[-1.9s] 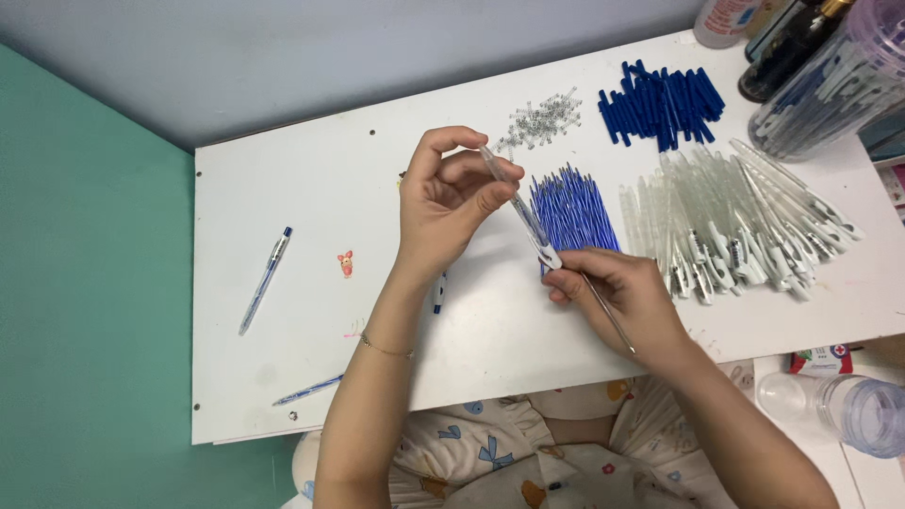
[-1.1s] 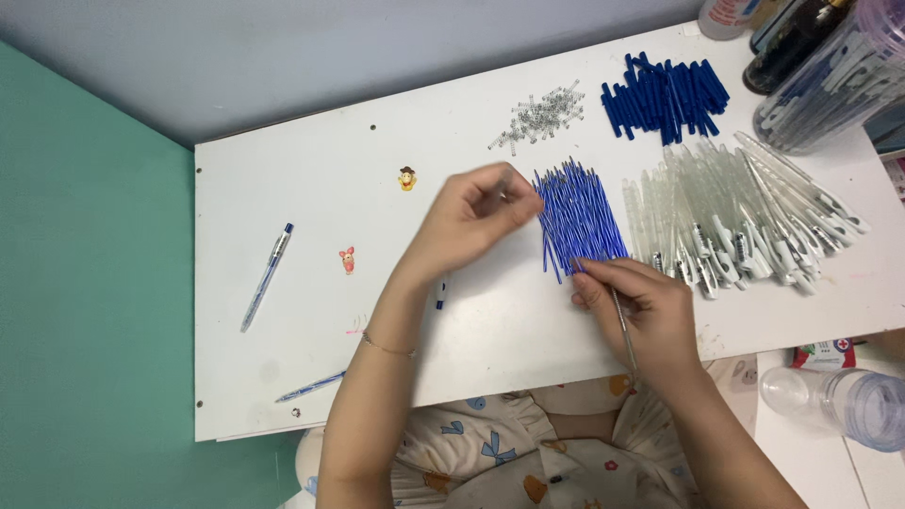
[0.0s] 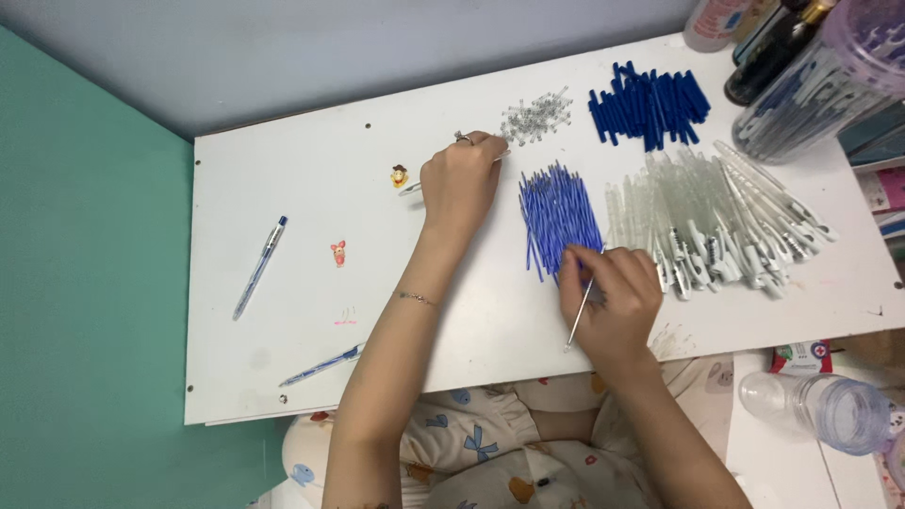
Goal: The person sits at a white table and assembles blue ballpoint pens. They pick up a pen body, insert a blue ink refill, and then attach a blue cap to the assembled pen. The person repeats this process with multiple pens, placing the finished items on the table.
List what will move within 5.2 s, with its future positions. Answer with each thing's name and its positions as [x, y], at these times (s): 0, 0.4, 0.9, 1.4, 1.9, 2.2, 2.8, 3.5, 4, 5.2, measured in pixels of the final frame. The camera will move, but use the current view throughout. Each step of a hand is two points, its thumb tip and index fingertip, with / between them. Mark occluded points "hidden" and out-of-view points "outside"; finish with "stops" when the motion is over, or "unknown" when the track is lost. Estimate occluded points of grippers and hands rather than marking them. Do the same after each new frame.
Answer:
thin metal pick tool: [585, 300] [600, 294] [622, 330] [680, 304] [687, 306] [626, 210] [584, 161] [581, 162] hidden [546, 258]
clear pen barrel with white clip: [450, 174] [514, 161] [575, 267] hidden hidden hidden hidden hidden hidden hidden
clear pen with white clip: [434, 263] [434, 263] [434, 263] [438, 239] [440, 209] [488, 184] [474, 178] [476, 180] [423, 160] [402, 154]
left hand: [487, 165]/[502, 155] [539, 155]/[554, 145] [573, 236]/[632, 213] [446, 244]/[407, 232] [441, 218]/[431, 219] [481, 185]/[505, 177] [462, 174]/[489, 167] [473, 180]/[499, 173] [415, 158]/[441, 143] [410, 151]/[414, 136]
right hand: [568, 253]/[566, 251] [574, 260]/[581, 234] [579, 296]/[590, 277] [678, 258]/[677, 261] [679, 263]/[671, 245] [627, 202]/[567, 179] [553, 163]/[539, 185] [542, 170]/[535, 186] [561, 160]/[529, 155] [500, 212]/[498, 211]

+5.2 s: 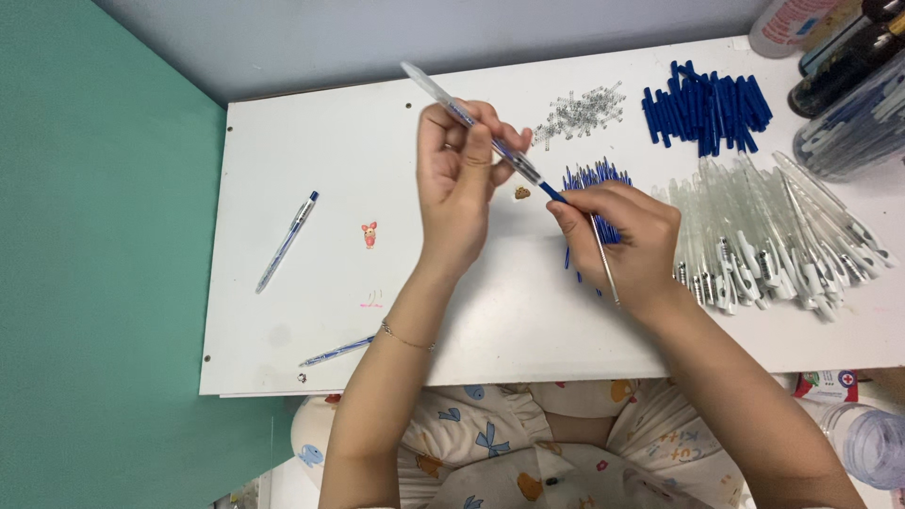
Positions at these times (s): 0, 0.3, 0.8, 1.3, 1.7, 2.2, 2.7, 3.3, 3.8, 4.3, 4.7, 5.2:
thin metal pick tool: [601, 250] [600, 240] [603, 236] [646, 296] [638, 298] [629, 300] [620, 302] [645, 296] [730, 302] [716, 249] [750, 176] [681, 144]
clear pen with white clip: [474, 124] [366, 99] [374, 120] [390, 102] [496, 118] [509, 132] [518, 126] [583, 131] hidden hidden hidden hidden
clear pen with white clip: [342, 351] [342, 351] [342, 351] [342, 351] [342, 351] [342, 351] [342, 351] [342, 351] [342, 351] [322, 358] [483, 190] [565, 174]
dark blue pen plunger cap: [554, 195] [541, 186] [546, 180] [613, 224] hidden hidden hidden hidden hidden hidden hidden hidden
blue ink refill: hidden [475, 150] [492, 143] [458, 118] [544, 173] [552, 173] hidden hidden hidden hidden hidden hidden
dark blue pen plunger cap: hidden hidden hidden hidden hidden hidden hidden hidden hidden [379, 323] [433, 244] [525, 108]
left hand: [477, 124]/[480, 109] [364, 104]/[372, 88] [402, 103]/[385, 82] [426, 94]/[430, 93] [531, 144]/[531, 144] [543, 156]/[540, 159] [546, 140]/[545, 134] [581, 141]/[585, 119] [511, 297]/[496, 253] [368, 340]/[373, 324] [502, 172]/[503, 152] [538, 128]/[535, 110]
right hand: [556, 199]/[554, 197] [555, 198]/[556, 201] [558, 194]/[559, 195] [625, 245]/[624, 223] [718, 123]/[734, 134] [672, 115]/[683, 141] [609, 251]/[612, 251] [622, 254]/[635, 231] [703, 235]/[710, 233] [688, 223]/[716, 220] [701, 154]/[671, 116] [602, 134]/[588, 141]

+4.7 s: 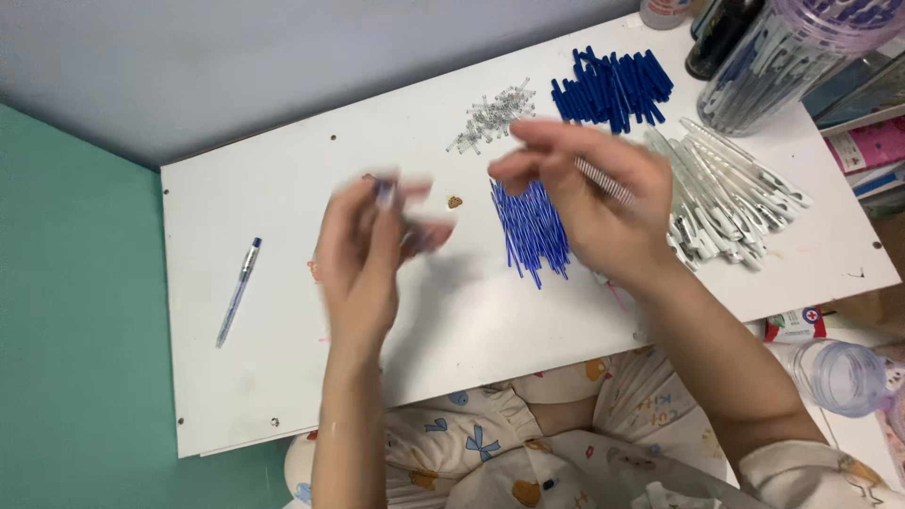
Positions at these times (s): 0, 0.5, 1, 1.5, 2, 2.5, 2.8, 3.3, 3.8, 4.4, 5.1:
thin metal pick tool: [594, 173] [549, 146] [547, 157] [524, 181] [504, 202] [512, 197] [513, 195] [525, 205] [527, 195] [552, 130] [730, 165]
clear pen with white clip: [403, 212] [478, 182] [481, 190] [463, 183] [457, 197] [454, 204] [454, 207] [455, 216] [469, 162] [514, 113] [685, 169]
dark blue pen plunger cap: [363, 274] [414, 133] [424, 141] [373, 142] [373, 164] [359, 160] [371, 168] [374, 180] [408, 182] [440, 184] [460, 205]
left hand: [391, 202]/[393, 181] [428, 151]/[425, 132] [440, 159]/[433, 144] [394, 155]/[393, 135] [339, 146]/[366, 135] [332, 152]/[366, 123] [346, 155]/[367, 142] [328, 166]/[355, 171] [396, 152]/[420, 150] [466, 174]/[483, 172] [492, 203]/[490, 204]
right hand: [545, 161]/[517, 129] [475, 150]/[470, 156] [469, 159]/[468, 169] [444, 188]/[438, 156] [462, 188]/[448, 185] [457, 193]/[445, 197] [460, 194]/[445, 201] [460, 196]/[448, 233] [471, 169]/[460, 163] [539, 106]/[512, 132] [690, 163]/[676, 167]

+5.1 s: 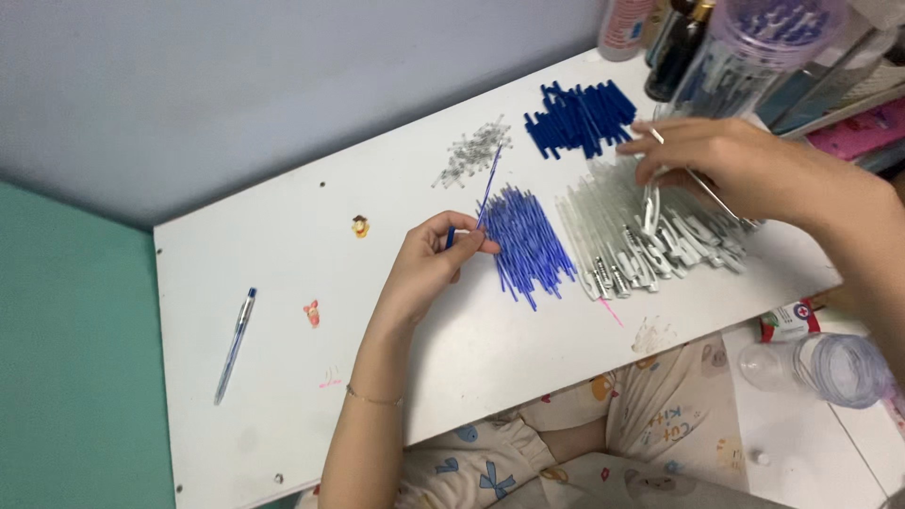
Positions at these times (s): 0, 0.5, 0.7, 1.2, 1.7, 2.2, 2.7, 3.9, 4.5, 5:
thin metal pick tool: [696, 177] [686, 180] [683, 181] [674, 185] [566, 178] [503, 144] [468, 144] [740, 384] [747, 388] [620, 281]
clear pen with white clip: [653, 184] [668, 219] [654, 209] [654, 209] hidden hidden hidden hidden hidden hidden
clear pen with white clip: [236, 345] [236, 345] [236, 345] [236, 345] [236, 345] [236, 345] [236, 345] [236, 345] [236, 345] [367, 241]
dark blue pen plunger cap: [450, 238] [456, 244] [460, 247] [476, 257] [488, 265] hidden hidden [551, 108] hidden hidden
blue ink refill: [489, 187] [499, 195] [501, 200] [512, 211] [524, 228] hidden hidden hidden hidden hidden
left hand: [480, 232]/[479, 234] [487, 238]/[486, 243] [490, 243]/[488, 248] [505, 253]/[501, 258] [521, 264]/[524, 259] [499, 271]/[490, 281] [527, 265]/[495, 270] [549, 108]/[547, 125] [301, 312]/[226, 282] [393, 228]/[365, 215]
right hand: [659, 178]/[647, 183] [677, 201]/[648, 219] [662, 206]/[635, 231] [659, 185]/[628, 191] [533, 185]/[534, 177] [489, 149]/[505, 149] [458, 152]/[480, 148] [709, 360]/[709, 364] [732, 360]/[722, 336] [584, 253]/[524, 253]

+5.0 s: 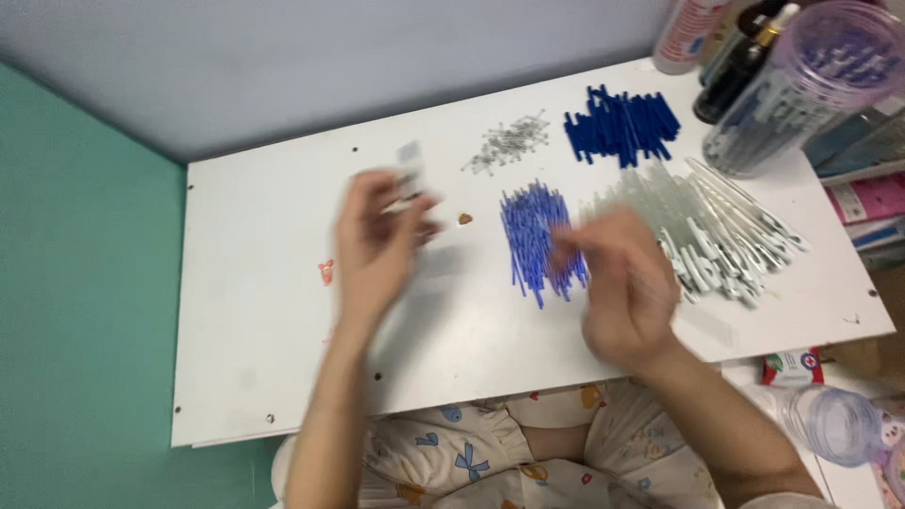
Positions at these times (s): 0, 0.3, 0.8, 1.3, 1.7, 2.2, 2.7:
thin metal pick tool: [643, 283] [570, 160] [555, 184] [601, 187] [569, 183] [542, 202] [521, 216]
clear pen with white clip: [400, 205] [482, 187] [479, 198] [471, 194] [463, 202] [450, 200] [423, 180]
left hand: [427, 197]/[403, 179] [502, 189]/[470, 154] [495, 198]/[468, 170] [489, 195]/[476, 176] [479, 200]/[485, 187] [464, 199]/[478, 188] [461, 193]/[457, 203]
right hand: [614, 250]/[552, 241] [504, 153]/[499, 146] [491, 177]/[489, 184] [539, 161]/[524, 162] [523, 152]/[520, 163] [578, 119]/[573, 137] [479, 222]/[473, 212]

